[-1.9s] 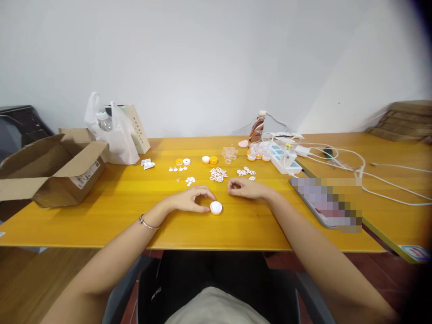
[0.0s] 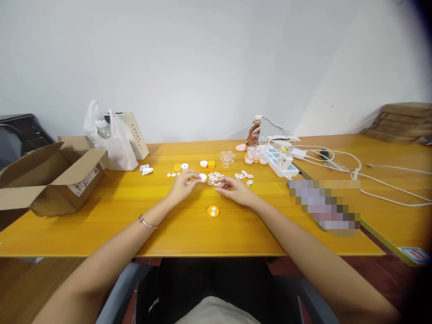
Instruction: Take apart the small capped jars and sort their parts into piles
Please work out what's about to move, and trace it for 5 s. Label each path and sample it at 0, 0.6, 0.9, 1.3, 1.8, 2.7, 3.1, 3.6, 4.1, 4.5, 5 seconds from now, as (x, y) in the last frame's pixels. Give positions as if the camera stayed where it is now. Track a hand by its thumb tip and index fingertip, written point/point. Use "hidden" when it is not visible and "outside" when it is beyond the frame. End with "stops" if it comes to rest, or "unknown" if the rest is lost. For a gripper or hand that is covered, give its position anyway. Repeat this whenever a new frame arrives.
tiny white gear: (213, 209) (213, 209) (213, 209) (213, 209) hidden hidden hidden (189, 184) (189, 184) hidden hidden
tiny white gear: (213, 214) (213, 214) (213, 214) (213, 214) (215, 213) hidden hidden (214, 209) (214, 209) (215, 209) (210, 201)
left hand: (201, 180)/(202, 180) (203, 171)/(203, 171) (203, 170)/(203, 170) (206, 198)/(210, 199) (213, 209)/(219, 210) (211, 206)/(213, 205) (212, 206)/(213, 206) (188, 184)/(187, 186) (189, 185)/(186, 187) (211, 206)/(214, 206) (214, 207)/(214, 207)
right hand: (216, 190)/(214, 184) (219, 186)/(218, 185) (221, 183)/(220, 184) (218, 205)/(216, 197) (215, 219)/(217, 205) (215, 213)/(216, 206) stops

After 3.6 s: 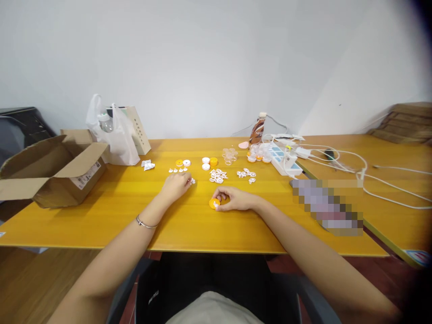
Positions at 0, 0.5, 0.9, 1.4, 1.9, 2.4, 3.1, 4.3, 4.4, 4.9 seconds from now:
tiny white gear: (216, 206) (216, 206) (217, 205) (212, 198) (207, 191) (202, 184) (189, 187) stops
left hand: (190, 181)/(188, 182) (191, 182)/(188, 183) (213, 203)/(215, 203) (216, 204)/(216, 204) (216, 204)/(216, 203) (202, 185)/(201, 187) (187, 184)/(189, 185) (214, 202)/(212, 203) stops

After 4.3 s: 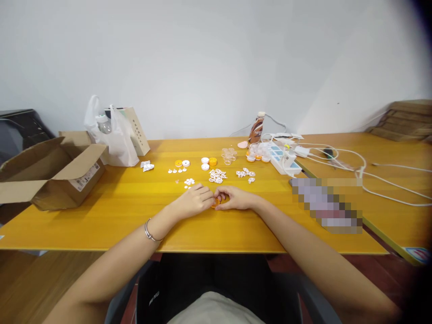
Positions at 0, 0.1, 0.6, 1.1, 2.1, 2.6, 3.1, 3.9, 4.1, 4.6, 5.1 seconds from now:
orange round base: (216, 204) (216, 204) (215, 204) (214, 203) (216, 195) (187, 162) (174, 163) stops
tiny white gear: hidden hidden (213, 203) (202, 187) (194, 188) (190, 188) stops
left hand: (214, 203)/(211, 203) (214, 202)/(211, 202) (214, 202)/(213, 203) (203, 187)/(202, 188) (209, 193)/(213, 190) (185, 165)/(186, 166) (175, 162)/(177, 163) (181, 165)/(183, 166) (209, 198)/(211, 190) (218, 207)/(219, 209) (217, 209)/(220, 212)
right hand: (216, 210)/(217, 201) (216, 209)/(217, 200) (217, 209)/(216, 201) (217, 209)/(215, 201) (216, 202)/(215, 194) (216, 189)/(213, 182) (217, 188)/(215, 186) (219, 184)/(217, 185) (223, 176)/(223, 179) (236, 167)/(236, 170) (252, 154)/(258, 148)

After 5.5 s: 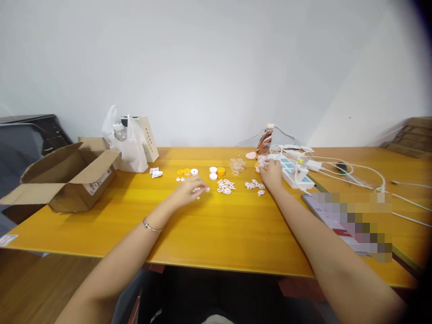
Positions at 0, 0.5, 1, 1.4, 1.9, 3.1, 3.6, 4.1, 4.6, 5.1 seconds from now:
small white spindle disc: (207, 190) (173, 178) stops
white round jar body: hidden (260, 165) (231, 194) (222, 210) (222, 209) (223, 211) (223, 214) stops
clear plastic cap: hidden (260, 162) (232, 191) (222, 207) (223, 206) (224, 209) (224, 211) (224, 212) (229, 206) (246, 171)
left hand: (205, 189)/(207, 190) (172, 179)/(173, 178) (203, 191)/(201, 184) (225, 218)/(217, 212) (223, 220)/(215, 213) (222, 224)/(216, 215) (222, 225)/(217, 215) (221, 226)/(219, 215) (223, 225)/(219, 215) (225, 225)/(218, 215)
right hand: (262, 167)/(264, 161) (258, 168)/(262, 162) (231, 194)/(232, 187) (219, 214)/(221, 204) (215, 214)/(230, 213) (219, 217)/(222, 198) (220, 217)/(221, 196) (220, 217)/(221, 201) (224, 211)/(226, 201) (246, 172)/(250, 166)

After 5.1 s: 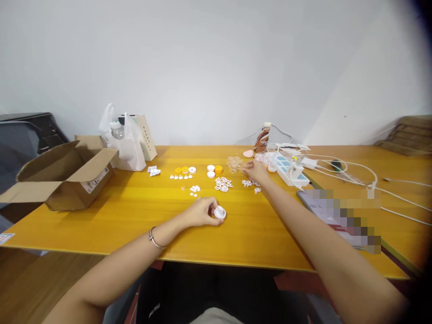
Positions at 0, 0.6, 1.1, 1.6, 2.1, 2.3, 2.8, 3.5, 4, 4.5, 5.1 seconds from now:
clear plastic cap: hidden hidden hidden hidden hidden hidden (240, 163) (224, 157) (219, 159) stops
white patterned insert: (220, 211) (221, 211) (223, 210) (223, 208) (223, 210) (223, 210) (223, 210) (223, 210) (225, 210) (213, 183) (212, 187)
left hand: (222, 221)/(215, 212) (223, 222)/(215, 211) (222, 220)/(215, 213) (228, 177)/(231, 171) (241, 171)/(247, 171) (242, 171)/(245, 168) (238, 165)/(241, 163) (224, 159)/(226, 154) (225, 209)/(234, 208) (217, 188)/(220, 190) (216, 190)/(217, 181)
right hand: (243, 169)/(247, 164) (225, 198)/(226, 194) (221, 217)/(220, 210) (220, 215)/(217, 208) (220, 217)/(218, 211) (220, 217)/(218, 212) (220, 217)/(218, 211) (221, 217)/(219, 212) (220, 220)/(220, 214) (219, 219)/(223, 218) (219, 219)/(217, 211)

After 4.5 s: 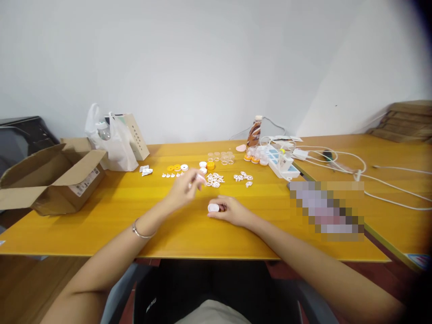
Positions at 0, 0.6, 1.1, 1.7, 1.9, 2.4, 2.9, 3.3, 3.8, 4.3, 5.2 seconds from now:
white patterned insert: (200, 179) (201, 183) (208, 190) (208, 191) (209, 190) (210, 190) (210, 193) (206, 184) (208, 184) (209, 184) (210, 189)
left hand: (205, 185)/(208, 186) (205, 186)/(206, 178) (211, 194)/(209, 184) (209, 192)/(210, 188) (208, 192)/(205, 192) (206, 192)/(212, 185) (208, 194)/(211, 192) (201, 184)/(207, 181) (203, 186)/(209, 181) (205, 187)/(209, 181) (208, 188)/(207, 189)
right hand: (208, 215)/(213, 213) (208, 215)/(207, 207) (212, 191)/(211, 189) (209, 189)/(210, 190) (210, 187)/(212, 191) (212, 185)/(211, 187) (210, 188)/(212, 190) (219, 180)/(218, 179) (215, 181)/(215, 179) (209, 187)/(210, 184) (211, 185)/(212, 188)

